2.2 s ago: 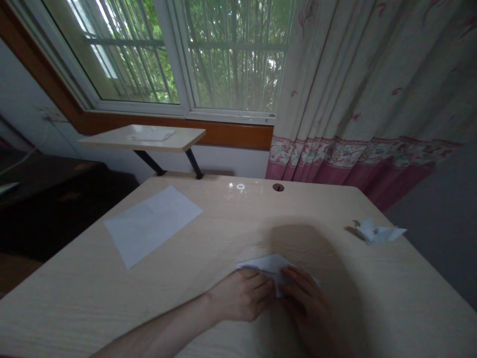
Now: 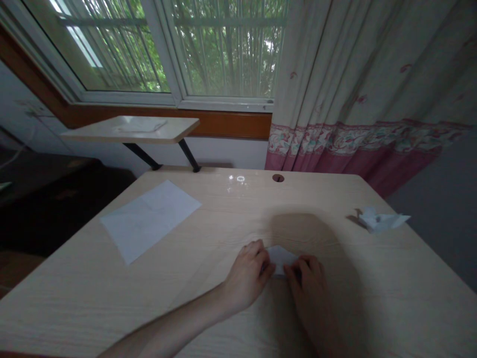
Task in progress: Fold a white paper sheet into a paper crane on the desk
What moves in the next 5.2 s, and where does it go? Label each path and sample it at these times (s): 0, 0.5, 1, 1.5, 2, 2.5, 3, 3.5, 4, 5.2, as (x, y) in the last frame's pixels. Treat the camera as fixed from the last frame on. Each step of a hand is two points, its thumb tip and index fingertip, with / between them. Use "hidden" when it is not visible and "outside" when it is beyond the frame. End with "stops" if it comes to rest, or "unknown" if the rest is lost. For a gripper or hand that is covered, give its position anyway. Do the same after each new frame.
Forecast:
partly folded white paper: (280, 262) (280, 261) (279, 261) (278, 261) (280, 264) (282, 262) (274, 259) (278, 263) (275, 270) (279, 275)
left hand: (272, 266)/(269, 270) (272, 266)/(269, 270) (273, 268)/(264, 267) (267, 269)/(262, 262) (267, 267)/(275, 266) (275, 280)/(281, 276) (276, 281)/(281, 276) (267, 281)/(273, 264) (271, 279)/(272, 257) (267, 271)/(278, 265)
right hand: (290, 265)/(289, 273) (290, 263)/(290, 273) (290, 264)/(296, 271) (294, 265)/(296, 271) (304, 270)/(301, 272) (306, 271)/(295, 257) (306, 283)/(279, 255) (297, 286)/(282, 265) (309, 306)/(282, 275) (298, 291)/(280, 268)

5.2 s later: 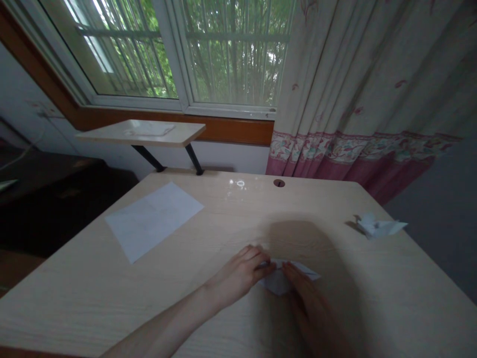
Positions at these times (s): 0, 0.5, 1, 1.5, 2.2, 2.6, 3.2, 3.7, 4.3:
left hand: (268, 273)/(279, 268) (274, 293)/(274, 281) (274, 289)/(272, 289) (271, 281)/(272, 283) (270, 272)/(268, 279) (268, 271)/(267, 277) (270, 272)/(267, 277) (270, 272)/(267, 277) (271, 274)/(261, 269)
right hand: (299, 294)/(280, 271) (291, 292)/(279, 278) (286, 290)/(278, 282) (293, 284)/(280, 284) (286, 271)/(284, 277) (287, 270)/(283, 277) (289, 269)/(284, 276) (290, 270)/(284, 277) (288, 271)/(297, 275)

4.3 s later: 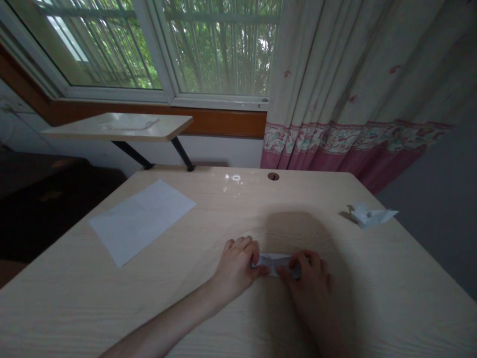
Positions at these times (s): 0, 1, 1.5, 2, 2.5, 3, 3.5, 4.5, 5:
left hand: (267, 268)/(255, 264) (258, 274)/(268, 264) (262, 278)/(277, 270) (269, 276)/(275, 270) (266, 267)/(272, 268) (262, 258)/(269, 258) (262, 259)/(267, 263) (259, 262)/(264, 262) (264, 274)/(264, 279)
right hand: (283, 264)/(292, 267) (298, 271)/(295, 268) (301, 287)/(275, 263) (289, 281)/(272, 267) (291, 272)/(273, 267) (280, 258)/(271, 263) (279, 257)/(276, 264) (284, 266)/(274, 266) (284, 279)/(273, 280)

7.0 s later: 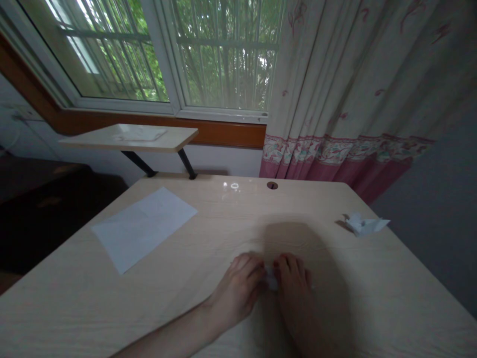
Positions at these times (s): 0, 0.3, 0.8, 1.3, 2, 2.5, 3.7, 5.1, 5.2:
partly folded white paper: (271, 277) (270, 277) (270, 276) (269, 277) (268, 278) (265, 277) (259, 280) stops
left hand: (263, 283)/(269, 277) (259, 287)/(270, 278) (266, 293)/(269, 274) (259, 297)/(268, 274) (258, 302)/(265, 275) (245, 290)/(260, 275) (243, 280)/(243, 270) (248, 277)/(241, 270) (248, 277)/(241, 272)
right hand: (283, 269)/(273, 267) (289, 295)/(270, 271) (290, 300)/(272, 269) (281, 301)/(270, 274) (277, 300)/(269, 273) (273, 300)/(269, 273) (264, 278)/(251, 278) (268, 287)/(248, 277) (268, 289)/(249, 278)

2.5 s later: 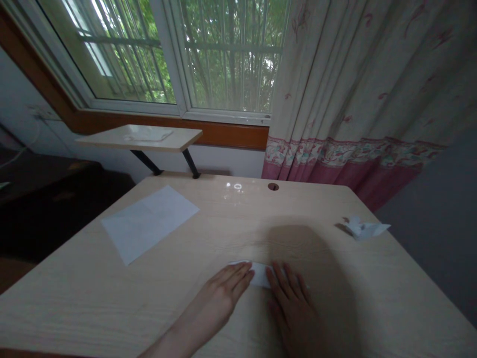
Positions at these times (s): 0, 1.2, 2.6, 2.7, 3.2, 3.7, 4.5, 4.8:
left hand: (242, 286)/(257, 273) (241, 277)/(241, 267) (244, 273)/(239, 266) (244, 273)/(238, 269) (242, 268)/(240, 267) (245, 269)/(240, 267) (238, 278)/(250, 265) (250, 291)/(262, 279)
right hand: (269, 298)/(266, 271) (261, 276)/(248, 275) (264, 284)/(245, 274) (264, 287)/(246, 274) (264, 295)/(242, 281) (265, 289)/(250, 275) (261, 295)/(259, 268) (284, 299)/(270, 272)

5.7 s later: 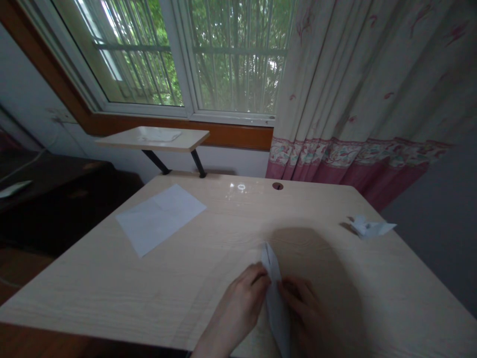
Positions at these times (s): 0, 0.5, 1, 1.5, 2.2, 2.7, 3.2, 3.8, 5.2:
partly folded white paper: (274, 291) (275, 292) (275, 291) (273, 288) (272, 287) stops
left hand: (262, 289)/(279, 285) (260, 309)/(277, 291) (265, 289)/(272, 290) (265, 283)/(267, 283) (262, 280)/(265, 284) (256, 276)/(261, 273) (257, 272)/(258, 267) (256, 267)/(255, 264) (260, 280)/(266, 253)
right hand: (296, 306)/(275, 286) (291, 301)/(276, 284) (288, 290)/(275, 286) (282, 281)/(276, 284) (282, 278)/(277, 281) (280, 271)/(276, 276) (281, 270)/(274, 272) (279, 269)/(275, 272) (278, 274)/(278, 275)

